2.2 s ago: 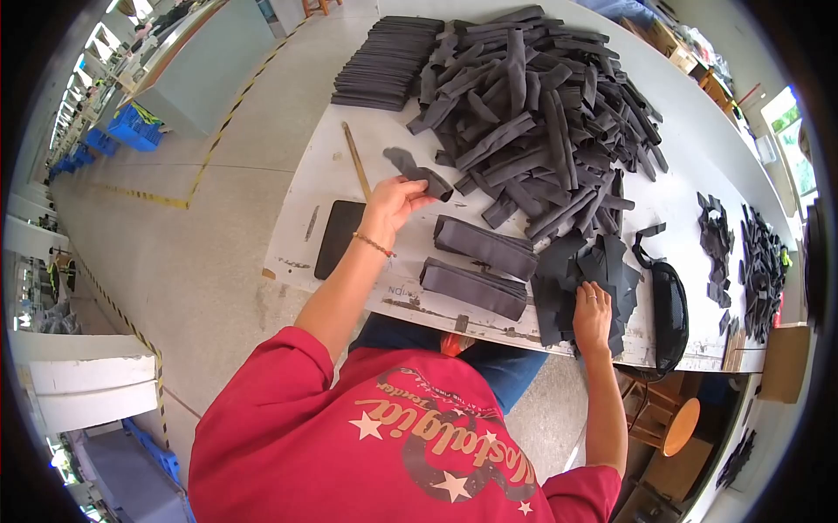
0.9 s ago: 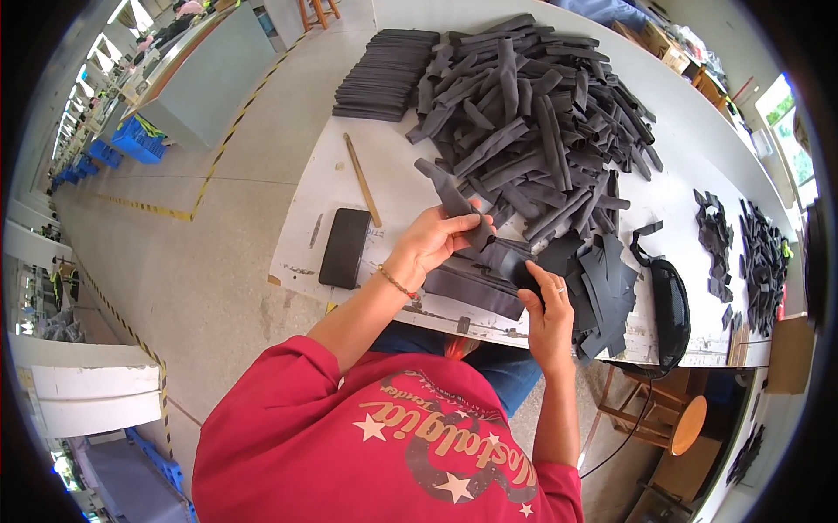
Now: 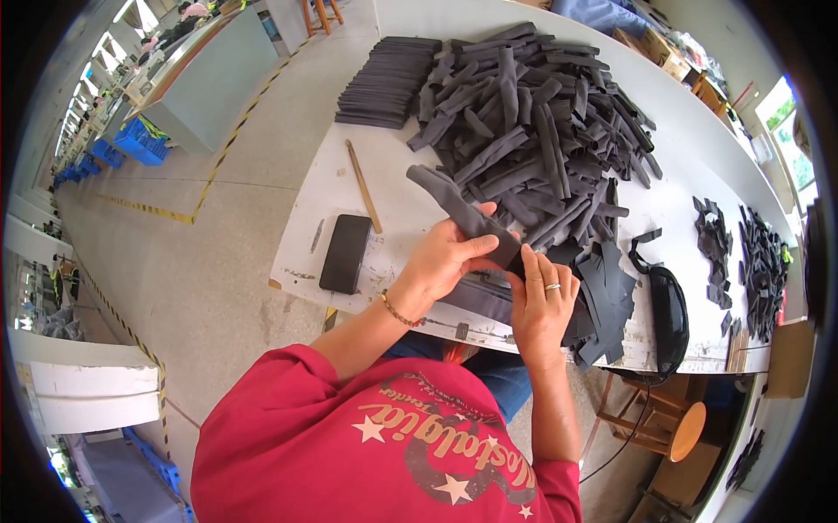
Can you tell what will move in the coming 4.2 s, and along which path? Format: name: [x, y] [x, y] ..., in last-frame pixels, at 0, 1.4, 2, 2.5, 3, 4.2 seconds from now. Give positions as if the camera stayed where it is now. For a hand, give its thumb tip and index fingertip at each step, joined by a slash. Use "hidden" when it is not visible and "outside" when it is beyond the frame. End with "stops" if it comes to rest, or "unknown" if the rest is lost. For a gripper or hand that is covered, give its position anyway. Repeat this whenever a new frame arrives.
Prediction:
dark grey fabric sleeve: [463, 214] [448, 219] [451, 233] [456, 235] [464, 238] [469, 254]
flat black insert strip: [519, 264] [498, 278] hidden hidden hidden hidden
left hand: [493, 236]/[496, 212] [473, 219]/[497, 220] [477, 242]/[501, 243] [481, 240]/[504, 238] [438, 208]/[461, 200] [421, 208]/[442, 212]
right hand: [514, 276]/[526, 248] [497, 290]/[503, 290] [491, 292]/[497, 292] [492, 301]/[499, 298] [502, 275]/[509, 283] [500, 286]/[502, 277]

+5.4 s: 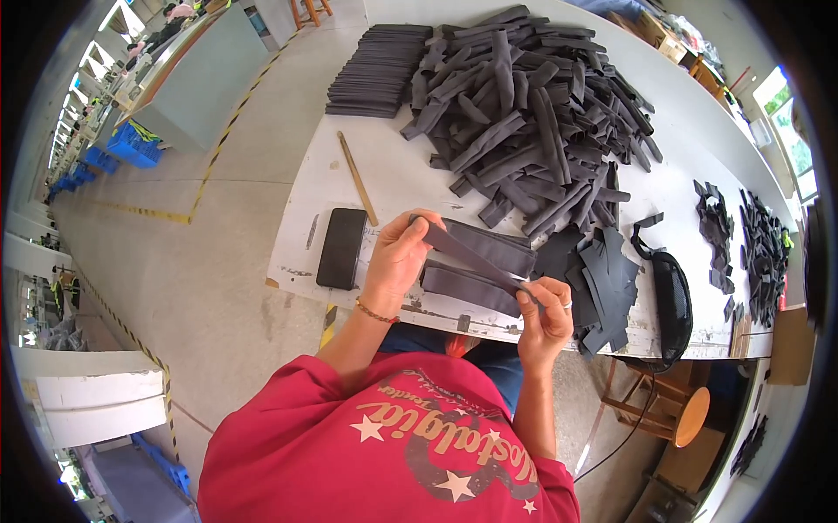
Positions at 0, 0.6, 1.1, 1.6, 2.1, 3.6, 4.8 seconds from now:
dark grey fabric sleeve: [474, 260] [487, 248] stops
dark grey fabric sleeve: [488, 141] [488, 141] [488, 141] [485, 149] [452, 179] [442, 199] [426, 208]
flat black insert strip: hidden hidden hidden [596, 262] [563, 257] [500, 260] [490, 273]
left hand: [421, 222]/[434, 217] [454, 220]/[452, 219] [462, 153]/[460, 149] [465, 158]/[461, 154] [458, 183]/[461, 181] [497, 217]/[509, 227] [464, 212]/[489, 219]
right hand: [520, 293]/[526, 286] [535, 254]/[537, 258] [578, 275]/[581, 276] [593, 282]/[596, 278] [553, 270]/[569, 257] [490, 274]/[501, 259] [488, 283]/[497, 283]

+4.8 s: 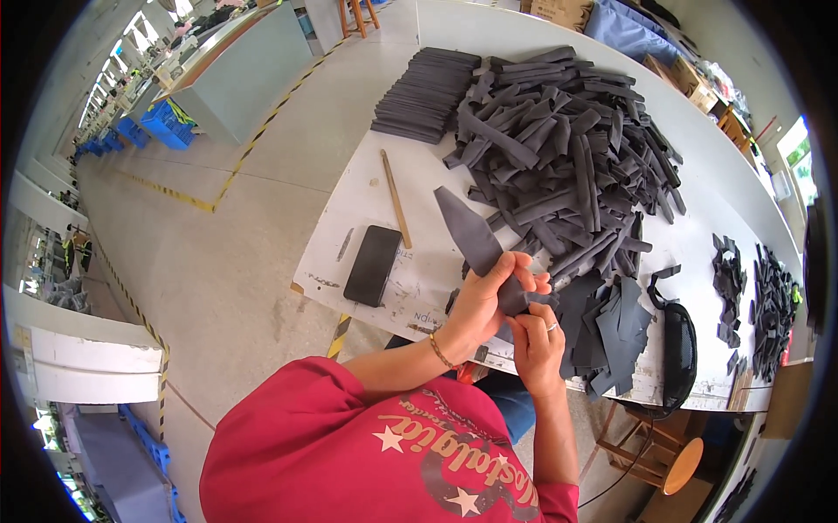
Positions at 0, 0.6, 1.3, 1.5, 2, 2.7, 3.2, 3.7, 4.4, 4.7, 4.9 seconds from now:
dark grey fabric sleeve: [477, 243] [471, 241] [479, 260] [482, 259] [482, 258] [497, 271] [498, 322] stops
left hand: [503, 250]/[524, 259] [493, 227]/[503, 236] [501, 259]/[525, 269] [505, 263]/[528, 276] [504, 259]/[535, 265] [482, 239]/[499, 233] [480, 311]/[482, 300] [492, 327]/[501, 306] [515, 292]/[524, 274] [510, 283]/[515, 259] [509, 284]/[513, 260]
right hand: [513, 318]/[523, 319] [510, 329]/[520, 330] [510, 324]/[519, 325] [510, 323]/[520, 323] [511, 314]/[524, 311] [542, 296]/[540, 298] [530, 334]/[537, 336] [529, 323]/[545, 317] [519, 308]/[539, 282] stops

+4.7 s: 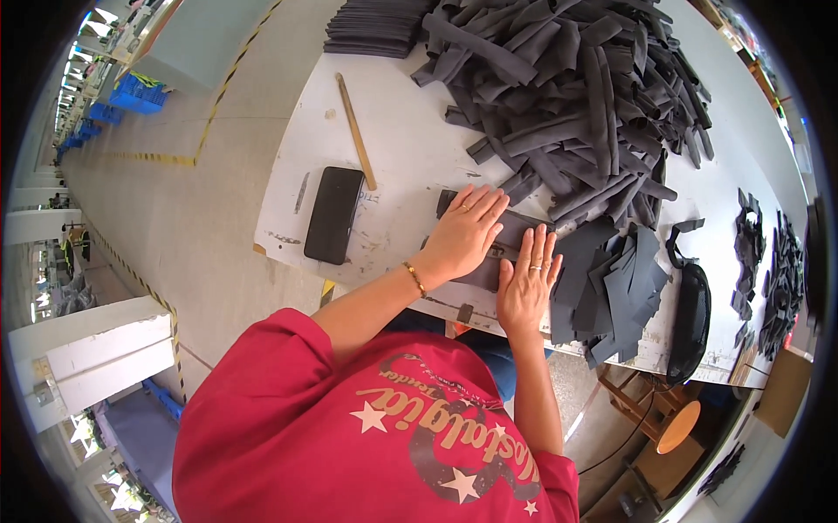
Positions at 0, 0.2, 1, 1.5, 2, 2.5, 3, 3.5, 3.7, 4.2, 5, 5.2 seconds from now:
dark grey fabric sleeve: [592, 201] [592, 201] [592, 201] [592, 201] [592, 201] [592, 201] [592, 201] [592, 201] [592, 201] [601, 198] [531, 209] [513, 217]
left hand: [501, 227]/[507, 197] [500, 228]/[504, 198] [469, 190]/[444, 168] [474, 226]/[474, 190] [444, 249]/[436, 210] [465, 289]/[480, 248] [481, 276]/[488, 239] [500, 227]/[496, 191] [501, 226]/[496, 189] [510, 223]/[512, 189] [530, 211]/[539, 212] [517, 214]/[524, 197]
right hand: [507, 259]/[532, 230] [506, 260]/[531, 231] [554, 225]/[571, 214] [532, 250]/[545, 216] [562, 286]/[555, 263] [515, 305]/[530, 266] [517, 305]/[538, 262] unknown

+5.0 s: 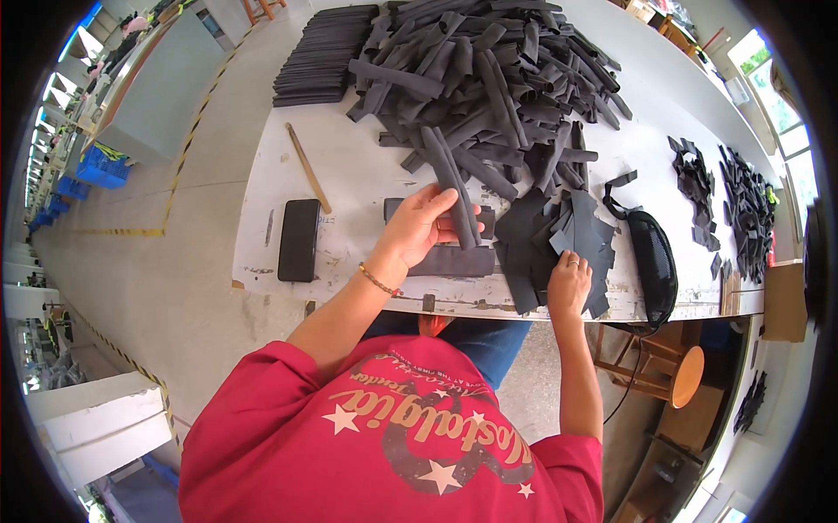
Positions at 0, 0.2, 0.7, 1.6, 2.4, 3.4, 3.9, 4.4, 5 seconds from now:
dark grey fabric sleeve: [450, 187] [438, 198] [420, 196] [422, 185] [371, 187] [382, 206] [387, 208] [374, 201] [418, 218]
flat black insert strip: [566, 245] [554, 250] [486, 262] [480, 250] [436, 246] [444, 259] hidden hidden hidden
left hand: [454, 193]/[464, 195] [444, 199]/[448, 187] [426, 186]/[426, 187] [436, 195]/[436, 179] [423, 200]/[439, 215] [414, 206]/[428, 219] [417, 214]/[432, 223] [380, 188]/[402, 191] [371, 184]/[390, 184]
right hand: [561, 264]/[567, 254] [562, 264]/[562, 260] [481, 283]/[497, 262] [471, 257]/[486, 226] [436, 265]/[445, 252] [444, 269]/[446, 263] [434, 264]/[438, 259] [465, 244]/[469, 229] [470, 228]/[464, 222]

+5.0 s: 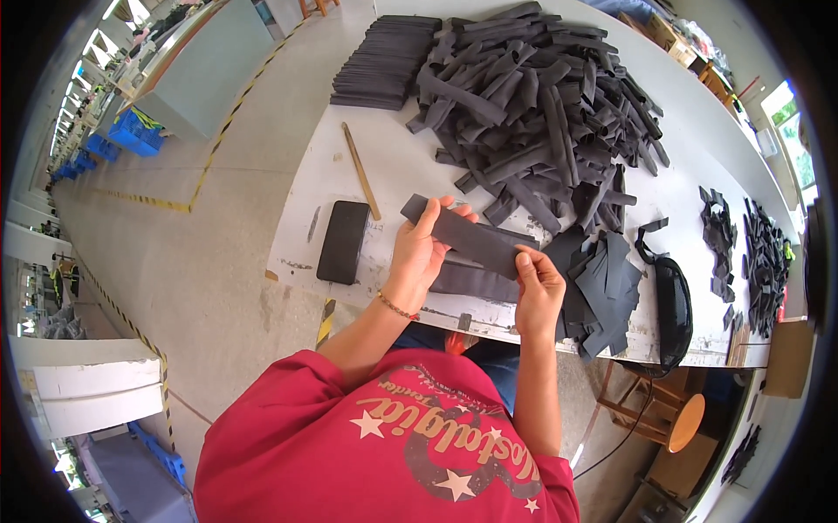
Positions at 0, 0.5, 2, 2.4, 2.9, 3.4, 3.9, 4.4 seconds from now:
dark grey fabric sleeve: [471, 238] [468, 238] [485, 244] stops
dark grey fabric sleeve: [555, 136] [555, 136] [555, 136] [555, 136] [555, 136] [560, 137] [542, 143] [492, 186]
flat black insert strip: hidden hidden hidden hidden hidden [593, 281] [597, 269] [539, 265]
left hand: [434, 198]/[450, 200] [448, 203]/[469, 207] [429, 196]/[447, 198] [427, 178]/[436, 182] [500, 143]/[501, 142] [554, 149]/[547, 159] [534, 166]/[539, 167] [494, 188]/[500, 188]
right hand: [521, 256]/[516, 249] [502, 263]/[503, 261] [533, 258]/[528, 263] [537, 241]/[535, 247] [590, 286]/[595, 280] [593, 303]/[604, 291] [603, 296]/[605, 278] [529, 284]/[548, 263]

